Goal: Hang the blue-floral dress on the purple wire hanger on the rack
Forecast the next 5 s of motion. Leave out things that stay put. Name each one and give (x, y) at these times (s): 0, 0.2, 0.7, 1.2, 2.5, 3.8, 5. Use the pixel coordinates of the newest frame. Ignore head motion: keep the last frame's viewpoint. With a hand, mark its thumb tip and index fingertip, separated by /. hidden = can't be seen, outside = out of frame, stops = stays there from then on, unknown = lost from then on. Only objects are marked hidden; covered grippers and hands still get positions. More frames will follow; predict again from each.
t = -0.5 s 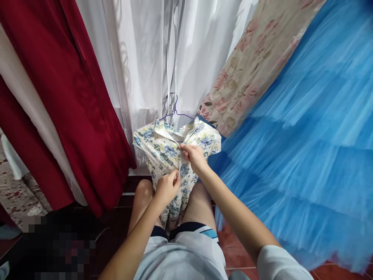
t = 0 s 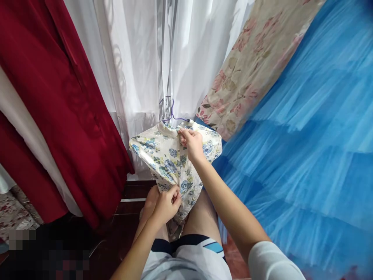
white dress with blue floral print: (176, 163) (178, 165) (177, 165) (172, 168) hidden (192, 189) (166, 191)
left hand: (179, 195)/(180, 198) (175, 181)/(176, 185) (178, 134)/(176, 138) (131, 122)/(133, 130) unknown
right hand: (181, 129)/(180, 136) (180, 136)/(180, 141) (179, 140)/(182, 147) (178, 161)/(185, 170) (174, 192)/(173, 200) (200, 170)/(199, 171) (193, 161)/(191, 162)

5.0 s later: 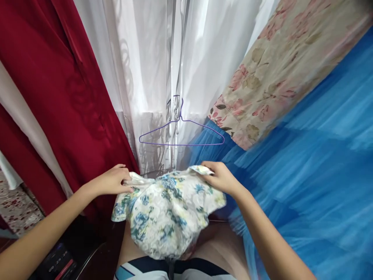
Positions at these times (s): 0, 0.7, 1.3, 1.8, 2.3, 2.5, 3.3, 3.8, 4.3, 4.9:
white dress with blue floral print: (169, 210) (166, 179) (177, 178) (180, 179) (182, 176) (177, 167) hidden hidden (165, 186) (163, 181)
purple wire hanger: (181, 130) (183, 132) (184, 130) (180, 126) (180, 124) (181, 116) hidden hidden (171, 128) (171, 128)
left hand: (134, 192)/(125, 188) (158, 136)/(157, 134) (155, 134)/(155, 134) (141, 133)/(142, 126) (135, 141)/(137, 142) (132, 130)/(132, 126) unknown
right hand: (202, 175)/(200, 176) (197, 164)/(187, 153) (223, 161)/(235, 138) (214, 143)/(210, 146) (224, 144)/(212, 144) (235, 142)/(218, 141) (264, 248)/(218, 205) unknown

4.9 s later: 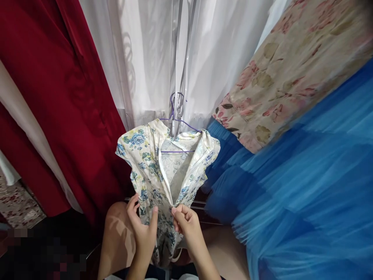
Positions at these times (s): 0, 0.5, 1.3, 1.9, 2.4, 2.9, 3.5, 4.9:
white dress with blue floral print: (163, 183) (170, 174) (168, 168) (178, 172) (176, 178) (182, 190) (180, 231) (164, 189)
purple wire hanger: (175, 129) (175, 129) (175, 129) (175, 129) (175, 129) (175, 129) (175, 129) (161, 124)
left hand: (155, 205)/(136, 194) (176, 211)/(174, 218) (164, 130)/(167, 131) (139, 146)/(138, 145) (129, 143)/(130, 145) (151, 160)/(148, 161) (184, 209)/(193, 200) (140, 176)/(130, 183)
right hand: (174, 208)/(178, 221) (177, 161)/(181, 175) (169, 141)/(173, 147) (180, 171)/(183, 175) (171, 192)/(172, 195) (183, 209)/(183, 212) (175, 228)/(179, 224) (188, 135)/(185, 133)

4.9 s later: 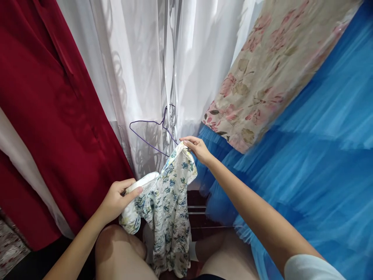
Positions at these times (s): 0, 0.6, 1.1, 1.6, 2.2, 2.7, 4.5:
white dress with blue floral print: (166, 198) (165, 182) (173, 175) (186, 192) (187, 196) (172, 194) (172, 188)
purple wire hanger: (159, 136) (156, 138) (166, 133) (165, 139) (162, 141) (163, 142) (167, 134)
left hand: (141, 189)/(131, 198) (125, 161)/(128, 163) (142, 141)/(141, 139) (162, 186)/(157, 193) (179, 216)/(176, 209) (139, 170)/(136, 169) (129, 148)/(131, 153)
right hand: (183, 142)/(180, 141) (184, 142)/(181, 142) (186, 152)/(181, 150) (185, 150)/(180, 150) (184, 151)/(179, 151) (192, 140)/(186, 140) (227, 141)/(208, 144)

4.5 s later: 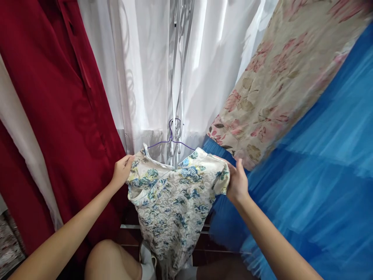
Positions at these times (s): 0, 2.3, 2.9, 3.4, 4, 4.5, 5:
white dress with blue floral print: (174, 202) (175, 211) (167, 200) (178, 216) (180, 220) (180, 215) (186, 212)
purple wire hanger: (171, 148) (192, 161) (179, 149) (178, 158) (184, 154) stops
left hand: (134, 158)/(136, 162) (161, 227)/(163, 216) (161, 238)/(160, 218) (176, 247)/(171, 237) (178, 260)/(176, 248) (184, 260)/(179, 246) (186, 251)/(181, 244)
right hand: (231, 157)/(212, 158) (210, 194)/(212, 162) (200, 177)/(198, 147) (201, 185)/(203, 155) (215, 182)/(231, 168) (203, 174)/(218, 155) (197, 232)/(196, 233)

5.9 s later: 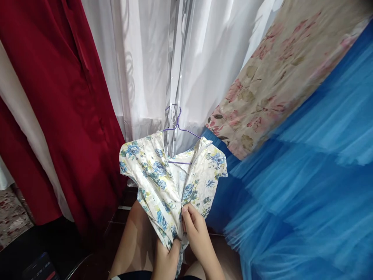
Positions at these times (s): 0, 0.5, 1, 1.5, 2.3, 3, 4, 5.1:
white dress with blue floral print: (173, 194) (173, 195) (172, 190) (171, 184) (172, 184) (167, 186) (171, 177) (178, 180)
left hand: (178, 238)/(172, 221) (175, 234)/(171, 223) (174, 226)/(170, 219) (175, 221)/(172, 210) (174, 221)/(171, 209) (151, 216)/(152, 212) (171, 127)/(172, 131) (133, 146)/(127, 150)
right hand: (182, 208)/(183, 221) (178, 207)/(177, 216) (177, 193)/(176, 207) (174, 140)/(174, 151) (182, 127)/(182, 131) (183, 127)/(180, 136) (176, 141)/(178, 150) (173, 185)/(180, 194)

